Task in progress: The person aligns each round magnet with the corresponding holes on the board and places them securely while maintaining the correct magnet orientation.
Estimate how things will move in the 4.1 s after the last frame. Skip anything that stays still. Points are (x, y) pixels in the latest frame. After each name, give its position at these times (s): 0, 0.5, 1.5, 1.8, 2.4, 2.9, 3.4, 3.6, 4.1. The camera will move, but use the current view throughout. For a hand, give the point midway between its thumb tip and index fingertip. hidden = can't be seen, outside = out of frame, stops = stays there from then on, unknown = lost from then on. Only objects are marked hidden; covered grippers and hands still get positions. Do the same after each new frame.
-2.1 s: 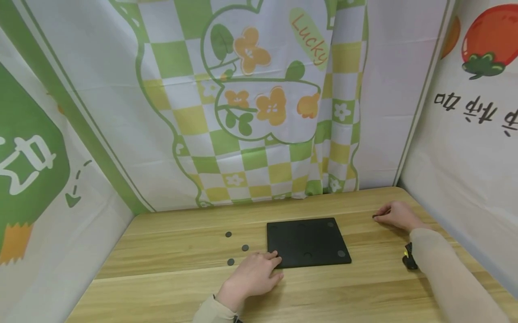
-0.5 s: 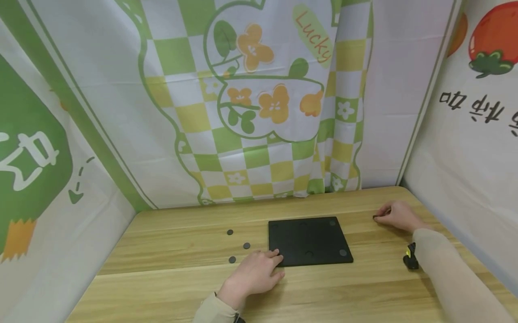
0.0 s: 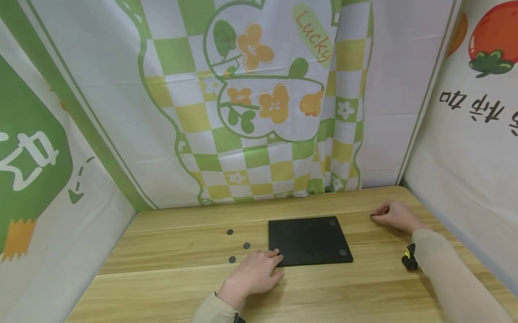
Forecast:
small round dark gray magnet: (373, 215) (368, 214) (355, 214) (352, 214) (346, 215) (341, 217) (336, 218) (333, 218) (328, 219)
right hand: (363, 215) (358, 214) (345, 214) (343, 215) (338, 215) (333, 216) (326, 217) (324, 217) (319, 217)

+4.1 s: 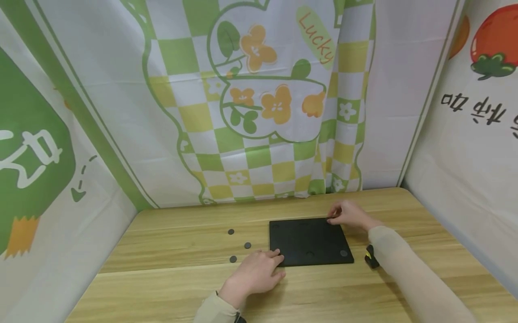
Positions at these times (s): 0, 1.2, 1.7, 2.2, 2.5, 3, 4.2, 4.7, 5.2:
small round dark gray magnet: (329, 220) (317, 220) (313, 221) (309, 221) (307, 221) (306, 222) stops
right hand: (320, 218) (308, 219) (305, 219) (300, 219) (299, 220) (297, 220) stops

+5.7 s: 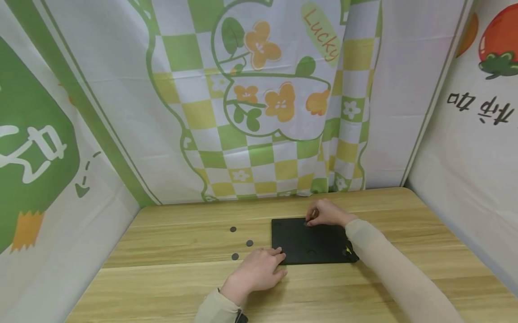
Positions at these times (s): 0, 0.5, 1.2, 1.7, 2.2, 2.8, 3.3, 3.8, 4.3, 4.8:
right hand: (299, 222) (304, 220) (310, 224) (315, 228) (317, 232) (322, 239) (327, 246) (329, 251) (331, 256) (329, 257)

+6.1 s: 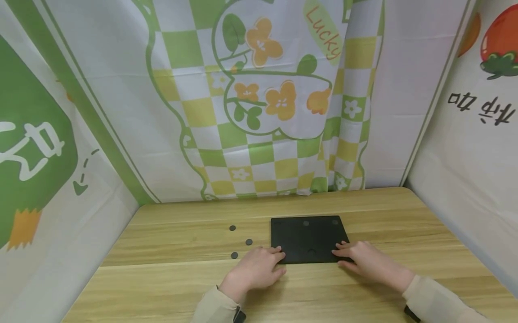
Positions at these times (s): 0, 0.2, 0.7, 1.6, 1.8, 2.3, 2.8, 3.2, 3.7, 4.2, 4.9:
left hand: (279, 260) (278, 260) (271, 257) (253, 253) (249, 253) (242, 252) (237, 251) (234, 251) (232, 251) stops

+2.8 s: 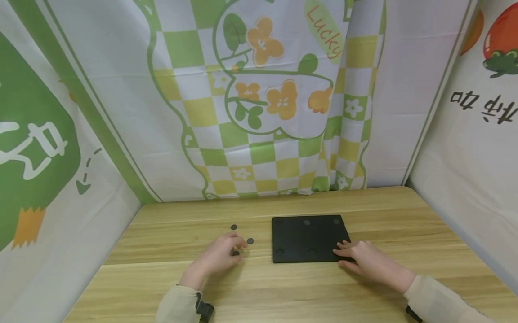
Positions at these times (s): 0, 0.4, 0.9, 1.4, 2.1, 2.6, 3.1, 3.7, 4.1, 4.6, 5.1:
small round dark gray magnet: (236, 254) (236, 254) (236, 254) (236, 254) (236, 254) (236, 253) (237, 253) (241, 252) (247, 250) (257, 247) (261, 245)
left hand: (238, 250) (235, 250) (233, 250) (232, 252) (231, 252) (230, 252) (230, 252) (234, 252) (240, 249) (249, 247) (254, 245)

